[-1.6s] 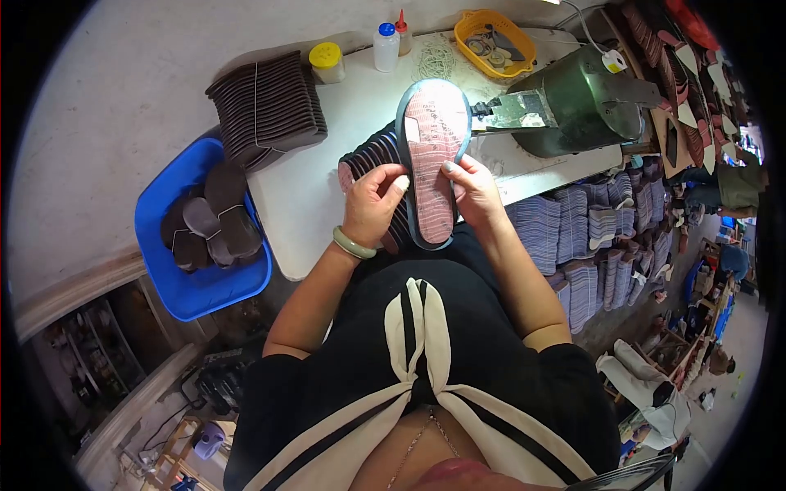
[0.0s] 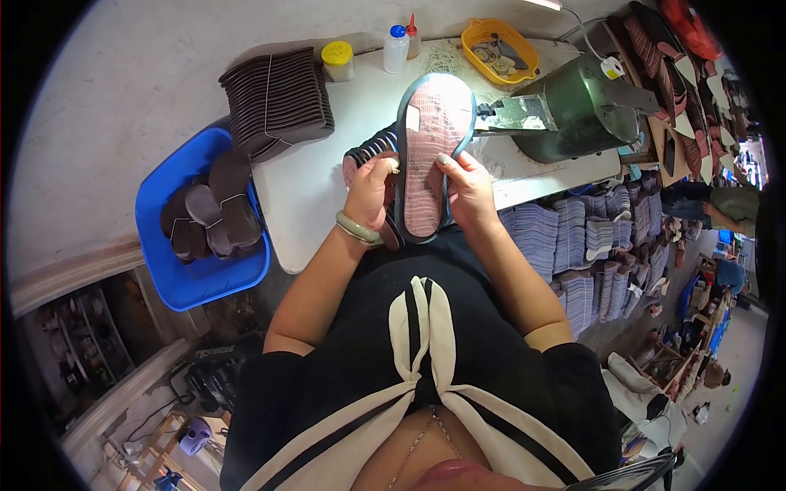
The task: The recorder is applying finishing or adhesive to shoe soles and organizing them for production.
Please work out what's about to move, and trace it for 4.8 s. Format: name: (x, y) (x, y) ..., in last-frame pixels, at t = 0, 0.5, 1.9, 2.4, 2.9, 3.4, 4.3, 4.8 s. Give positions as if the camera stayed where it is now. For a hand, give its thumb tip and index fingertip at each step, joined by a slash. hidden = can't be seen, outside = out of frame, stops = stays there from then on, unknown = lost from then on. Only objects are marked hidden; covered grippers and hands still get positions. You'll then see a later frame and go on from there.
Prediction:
pink shoe sole with dark rim and brown back: (429, 155) (399, 138) (384, 151) (435, 165) (438, 143) (463, 131) (431, 111) (420, 148)
left hand: (393, 158)/(402, 155) (383, 138)/(385, 132) (414, 186)/(422, 173) (414, 167)/(420, 163) (429, 141)/(429, 139) (447, 115)/(439, 115) (450, 114)/(449, 108) (446, 125)/(452, 113)
right hand: (444, 157)/(437, 145) (454, 168)/(447, 154) (494, 189)/(484, 188) (455, 190)/(447, 175) (440, 180)/(458, 140) (508, 150)/(495, 147) (464, 130)/(453, 143) (469, 127)/(462, 146)

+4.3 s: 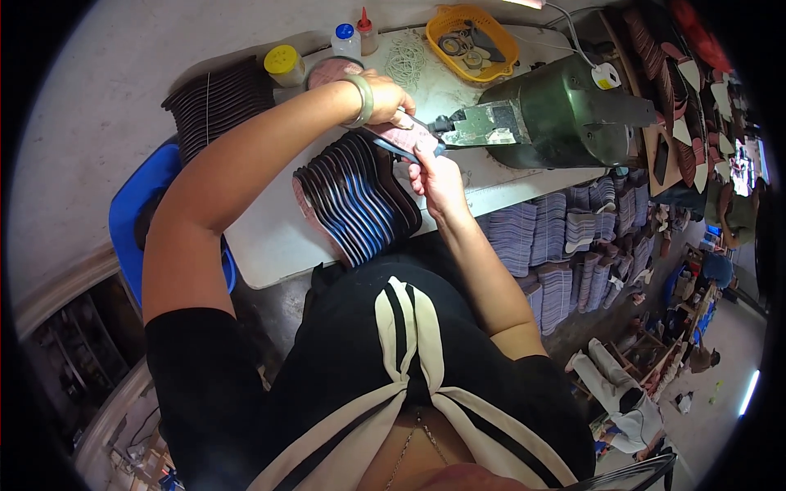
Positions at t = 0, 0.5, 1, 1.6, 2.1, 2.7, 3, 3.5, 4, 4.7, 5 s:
pink shoe sole with dark rim and brown back: (383, 123) (371, 166) (408, 195) (418, 158) (407, 135) (387, 137) (387, 144) (381, 166) (407, 177) (419, 151) (381, 154)
left hand: (405, 126)/(406, 115) (400, 139)/(409, 121) (412, 145)/(405, 124) (412, 110)/(398, 97) (384, 85)/(364, 80) (408, 132)/(423, 120) (402, 128)/(404, 114) (400, 134)/(384, 117) (407, 136)/(388, 120) (410, 108)/(381, 99) (372, 110)/(338, 100)
right hand: (420, 144)/(408, 158) (427, 141)/(419, 162) (436, 156)/(426, 170) (447, 180)/(434, 181) (418, 174)/(406, 174) (424, 151)/(414, 166) (419, 156)/(412, 169) (428, 141)/(418, 161) (405, 205)/(400, 189) (439, 186)/(431, 167) (396, 184)/(394, 166)

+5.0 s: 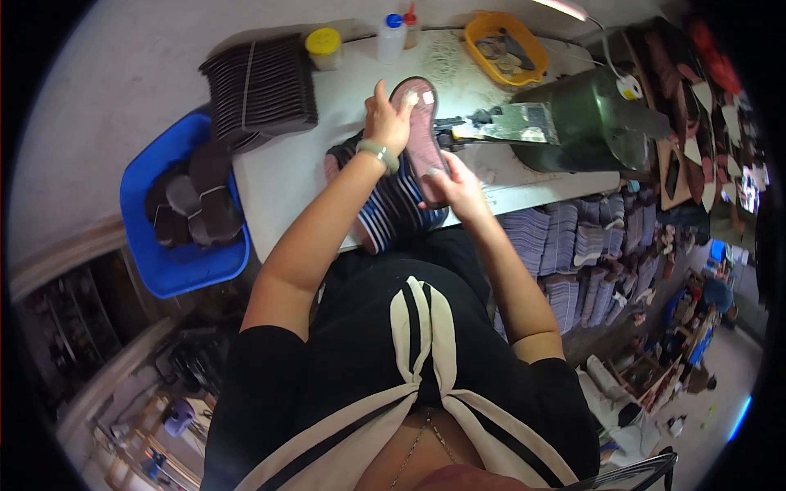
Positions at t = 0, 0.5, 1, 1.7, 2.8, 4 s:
pink shoe sole with dark rim and brown back: (421, 139) (281, 198) (292, 186) stops
pink shoe sole with dark rim and brown back: (345, 201) (345, 201) (326, 212) (318, 211) (416, 152) (450, 125)
left hand: (414, 97)/(380, 85) (286, 196)/(263, 191) (317, 219)/(291, 198) (301, 203)/(293, 195) (400, 157)/(407, 155) (441, 95)/(433, 94)
right hand: (432, 169)/(430, 153) (363, 213)/(360, 202) (339, 229)/(335, 216) (321, 222)/(328, 202) (438, 170)/(431, 159) (476, 164)/(463, 172)

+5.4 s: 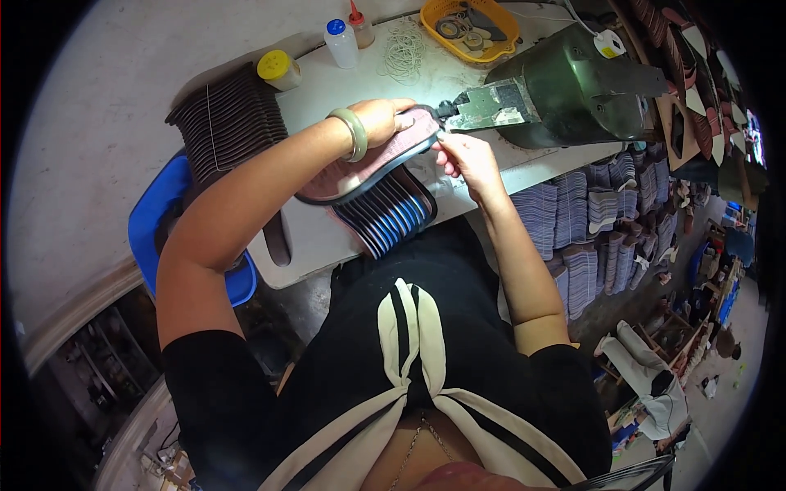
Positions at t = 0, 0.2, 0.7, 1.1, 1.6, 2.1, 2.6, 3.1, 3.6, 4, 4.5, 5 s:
pink shoe sole with dark rim and brown back: (375, 160) (382, 174) (428, 177) (426, 152) (411, 124) (395, 123) (387, 133) (387, 165) (415, 161) (425, 143) (387, 146) (354, 242)
left hand: (409, 124)/(417, 107) (412, 127)/(414, 108) (421, 123)/(407, 111) (413, 98)/(389, 80) (390, 73)/(371, 65) (412, 119)/(423, 84) (409, 120)/(409, 107) (412, 126)/(403, 108) (416, 117)/(393, 104) (413, 101)/(383, 91) (368, 90)/(399, 86) (371, 225)/(389, 195)
right hand: (442, 139)/(434, 151) (439, 154)/(424, 159) (451, 205)/(431, 206) (449, 184)/(430, 182) (431, 163)/(413, 167) (424, 145)/(409, 157) (427, 140)/(423, 154) (435, 129)/(426, 147) (421, 184)/(414, 164) (447, 172)/(437, 157) (409, 188)/(404, 175) (392, 200)/(372, 184)

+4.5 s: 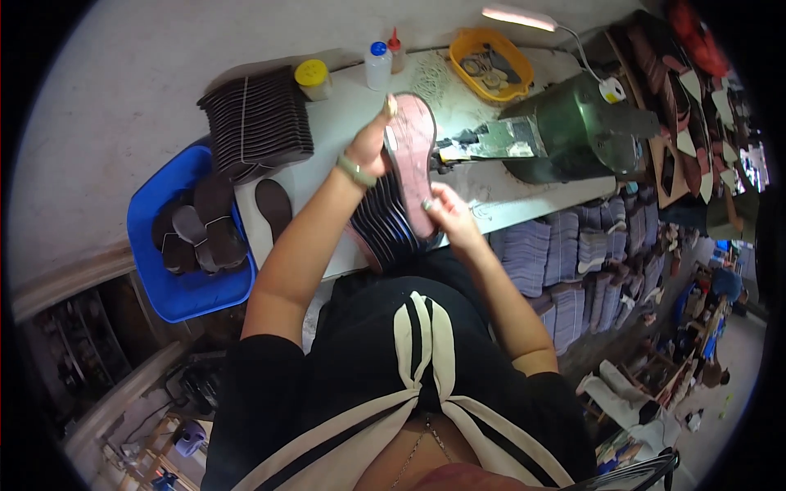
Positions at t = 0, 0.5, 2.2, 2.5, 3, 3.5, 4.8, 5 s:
pink shoe sole with dark rim and brown back: (411, 162) (362, 258) (441, 278) (440, 284) (451, 282) (443, 286) (427, 199) (428, 164)
left hand: (403, 107)/(428, 109) (397, 227)/(415, 203) (438, 190)/(458, 201) (432, 196)/(457, 208) (439, 216)/(458, 207) (430, 222)/(448, 214) (433, 187)/(449, 170) (428, 165)/(437, 132)
right hand: (425, 204)/(421, 191) (418, 207)/(404, 188) (451, 202)/(455, 191) (454, 198)/(459, 186) (464, 210)/(470, 200) (460, 220)/(466, 217) (446, 207)/(443, 222) (447, 182)/(440, 194)

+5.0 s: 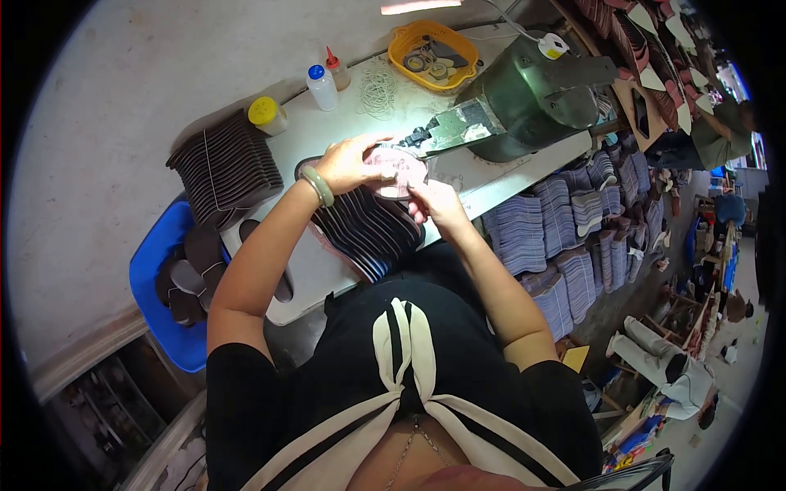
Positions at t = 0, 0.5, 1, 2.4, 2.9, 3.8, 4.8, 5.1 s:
pink shoe sole with dark rim and brown back: (378, 174) (373, 161) (366, 157) (361, 241) (259, 248) (262, 254) stops
pink shoe sole with dark rim and brown back: hidden (335, 242) (335, 242) (335, 242) (335, 242) (358, 214) (400, 153) (393, 146)
left hand: (387, 173)/(390, 138) (386, 157)/(389, 131) (381, 149)/(378, 131) (355, 242)/(352, 210) (281, 250)/(250, 247) (351, 225)/(355, 222) (379, 134)/(382, 134) (381, 121)/(356, 89)
right hand: (411, 184)/(408, 198) (410, 169)/(406, 181) (407, 157)/(401, 175) (375, 237)/(367, 208) (352, 235)/(348, 226) (378, 219)/(374, 208) (438, 189)/(421, 201) (421, 174)/(411, 191)

